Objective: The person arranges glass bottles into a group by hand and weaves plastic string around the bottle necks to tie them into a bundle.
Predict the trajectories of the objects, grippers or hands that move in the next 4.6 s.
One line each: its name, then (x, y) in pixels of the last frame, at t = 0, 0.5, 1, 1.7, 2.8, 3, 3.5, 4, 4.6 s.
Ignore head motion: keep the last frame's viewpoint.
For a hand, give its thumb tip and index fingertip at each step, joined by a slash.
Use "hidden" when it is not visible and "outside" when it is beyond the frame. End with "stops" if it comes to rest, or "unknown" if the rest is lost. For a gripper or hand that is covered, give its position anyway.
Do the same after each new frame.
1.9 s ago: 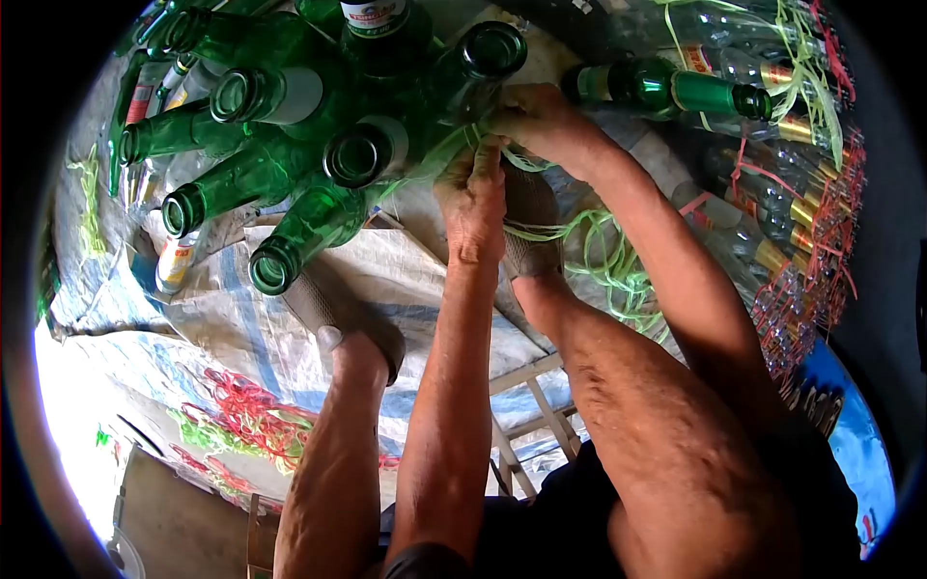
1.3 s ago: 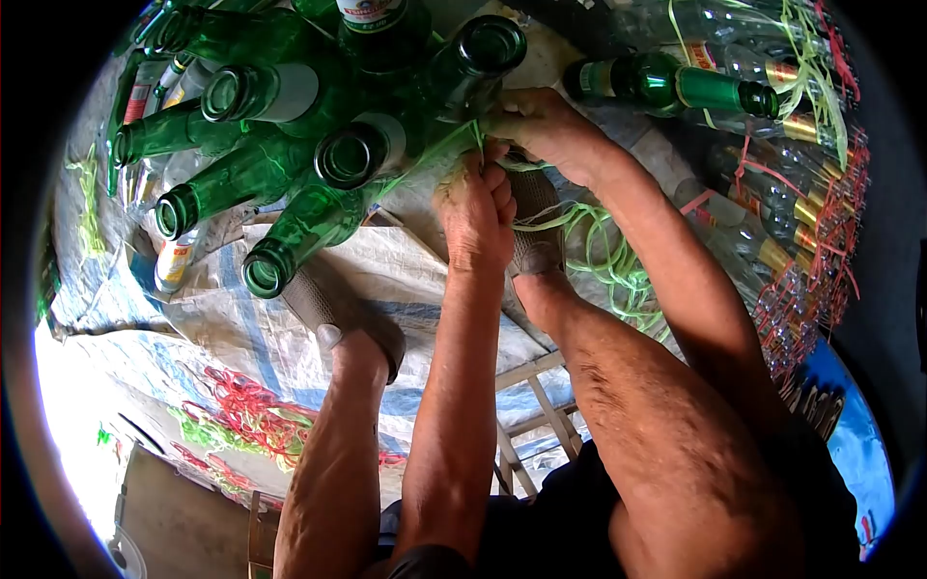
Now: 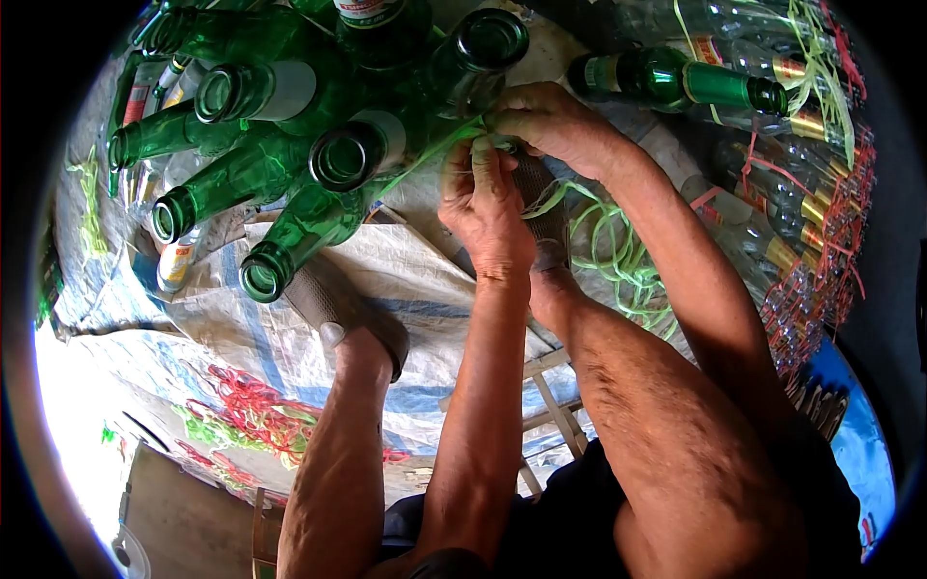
left hand: (485, 142)/(487, 138) (486, 140)/(485, 126) (488, 137)/(489, 125) (488, 132)/(481, 126) (490, 127)/(490, 120) (485, 124)/(490, 116) (485, 125)/(490, 128) (489, 127)/(480, 125) (487, 126)/(492, 134)
right hand: (489, 124)/(491, 134) (488, 126)/(487, 130) (492, 128)/(487, 129) (493, 127)/(490, 128) (506, 118)/(503, 115) (502, 116)/(503, 112) (493, 118)/(489, 126) (489, 114)/(489, 124) (497, 120)/(498, 136)

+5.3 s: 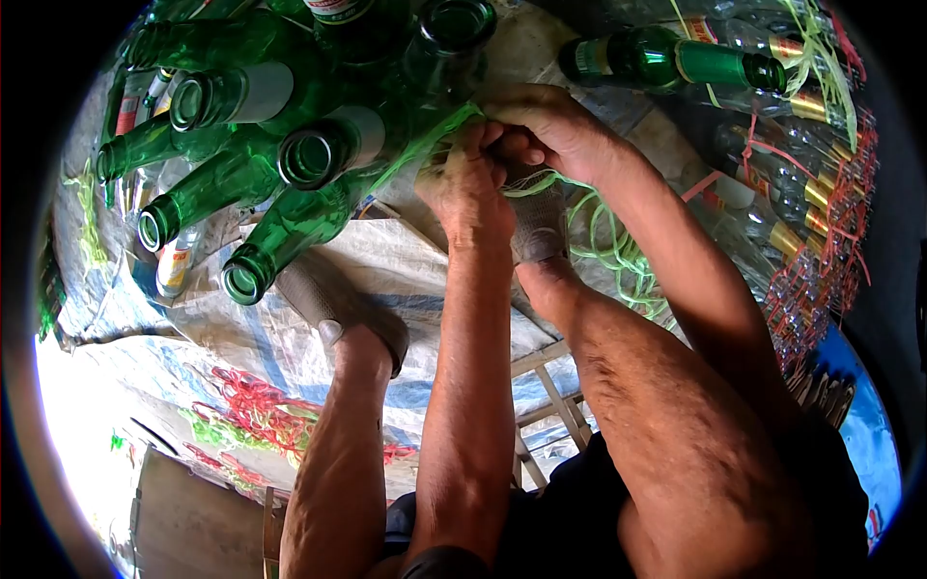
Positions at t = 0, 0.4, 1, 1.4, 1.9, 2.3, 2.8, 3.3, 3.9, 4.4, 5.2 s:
light green plastic string: (462, 114) (463, 118) (462, 119) (463, 118) (460, 118) (462, 115) (461, 115) (470, 111) (473, 116) (475, 118) (482, 120)
left hand: (479, 118)/(476, 121) (484, 120)/(474, 128) (470, 129)/(456, 139) (471, 131)/(459, 139) (469, 131)/(463, 145) (477, 140)/(470, 148) (479, 135)/(468, 149) (493, 144)/(501, 165) (501, 149)/(508, 169) (503, 151)/(512, 164) (442, 195)/(425, 187)
right hand: (488, 106)/(491, 122) (486, 104)/(491, 116) (475, 82)/(476, 102) (474, 79)/(474, 102) (470, 79)/(467, 97) (477, 81)/(480, 94) (472, 76)/(468, 99) (496, 112)/(489, 126) (493, 134)/(496, 150) (495, 138)/(492, 147) (537, 122)/(537, 122)

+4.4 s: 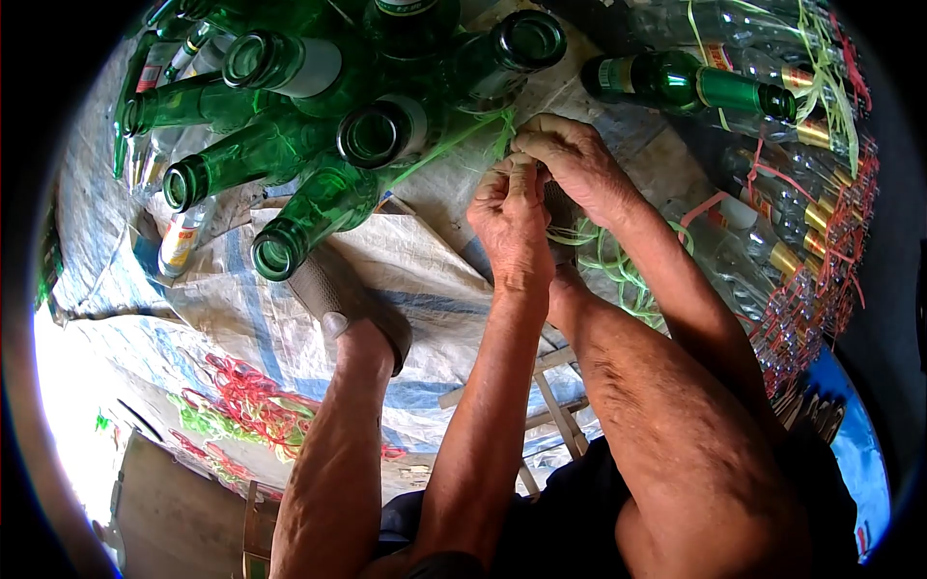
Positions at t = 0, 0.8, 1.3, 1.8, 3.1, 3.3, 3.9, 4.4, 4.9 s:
light green plastic string: (503, 122) (507, 125) (619, 259) stops
bundle of green glass bottles: (345, 96) (340, 95) (340, 95) (338, 99) (289, 85) (280, 85) (297, 78) (271, 96) (279, 92)
left hand: (529, 156)/(536, 169) (467, 193)/(449, 185) (452, 193)/(435, 184) (454, 191)/(441, 181) (476, 182)/(355, 165) (459, 178)/(362, 143) (460, 158)/(374, 132) (454, 165)/(375, 133) (459, 166)/(381, 133)
right hand: (521, 143)/(517, 151) (561, 132)/(560, 132) (500, 227)/(476, 123) (377, 168)/(360, 102) (422, 222)/(380, 124) (451, 244)/(395, 125) unknown

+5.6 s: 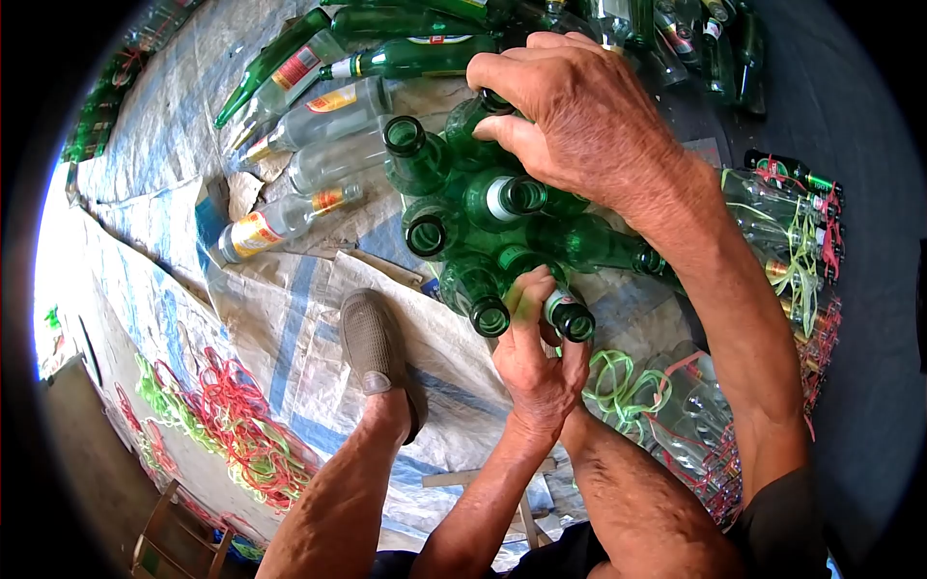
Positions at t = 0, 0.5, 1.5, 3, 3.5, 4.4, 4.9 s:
green bottle with green foil neck: hidden hidden hidden (739, 304) (778, 358) (642, 275) (604, 270)
left hand: (574, 310)/(546, 277) (572, 310)/(547, 277) (569, 312)/(547, 278) (568, 311)/(549, 278) (568, 314)/(545, 278) (566, 321)/(544, 284) (574, 331)/(555, 296)
right hand: (492, 119)/(493, 81) (491, 124)/(481, 68) (517, 204)/(508, 165) (794, 317)/(800, 314) unknown

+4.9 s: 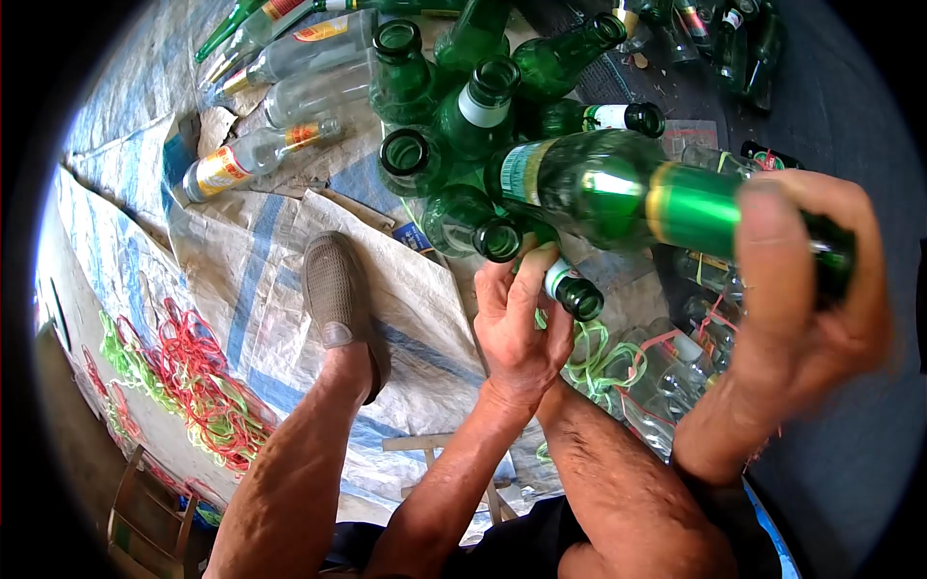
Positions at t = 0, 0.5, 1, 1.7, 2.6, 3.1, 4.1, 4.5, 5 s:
light green plastic string: (603, 365) (603, 365) (603, 365) (603, 365) (603, 365) (531, 285) (610, 263) (622, 267) (629, 258)
green bottle with green foil neck: (645, 195) (555, 176) (522, 177) (541, 177) (557, 179) stops
bundle of green glass bottles: (478, 133) (475, 128) (476, 130) (485, 144) (515, 146) (504, 144) stops
left hand: (563, 288)/(548, 246) (555, 296)/(541, 251) (547, 284)/(540, 239) (545, 287)/(535, 240) (561, 274)/(545, 234) (551, 272)/(531, 237) (547, 302)/(544, 281) (580, 307)/(583, 264) (631, 299)/(592, 234)
right hand: (755, 203)/(766, 186) (568, 164)/(612, 165) (527, 186)/(576, 179) (525, 208)/(587, 182) (698, 266)/(710, 248) (536, 307)/(546, 281) (630, 287)/(632, 292) (656, 291)/(674, 302) (672, 285)/(684, 284)

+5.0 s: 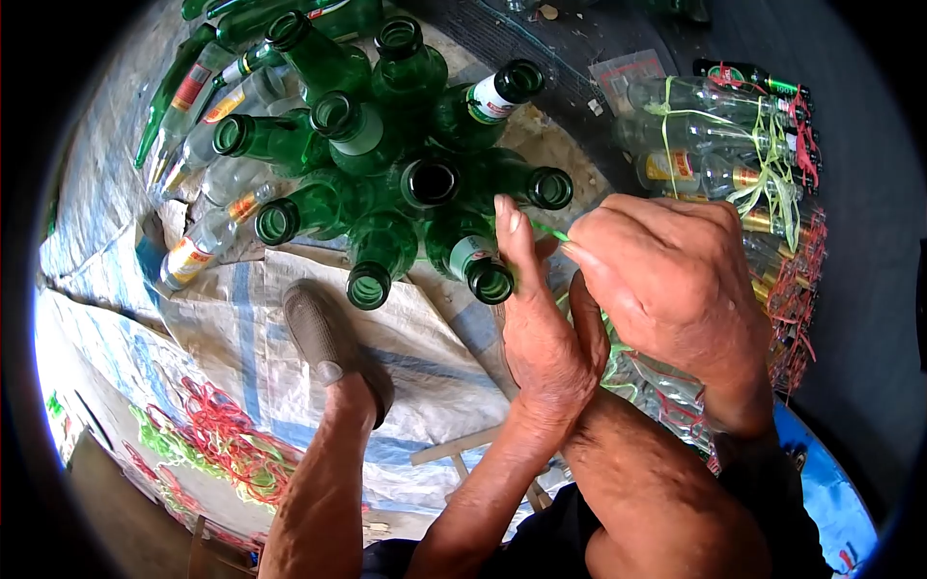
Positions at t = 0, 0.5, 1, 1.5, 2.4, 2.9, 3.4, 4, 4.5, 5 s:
light green plastic string: (553, 232) (539, 211) (525, 186) (537, 160) (571, 213) (570, 223) (564, 225) (615, 303) (624, 308) (624, 286)
left hand: (580, 272)/(509, 217) (584, 214)/(507, 161) (561, 207)/(516, 161) (547, 207)/(518, 158) (550, 199)/(512, 154) (547, 235)/(501, 182) (570, 289)/(594, 249) (572, 301)/(580, 283) (549, 318)/(542, 311) (537, 329)/(533, 322)
right hand: (597, 252)/(606, 249) (579, 216)/(589, 210) (559, 179)/(578, 173) (550, 140)/(572, 142) (589, 227)/(587, 216) (585, 240)/(583, 221) (592, 268)/(592, 266) (647, 320)/(664, 316) (729, 301)/(731, 290) (754, 233)/(738, 224)

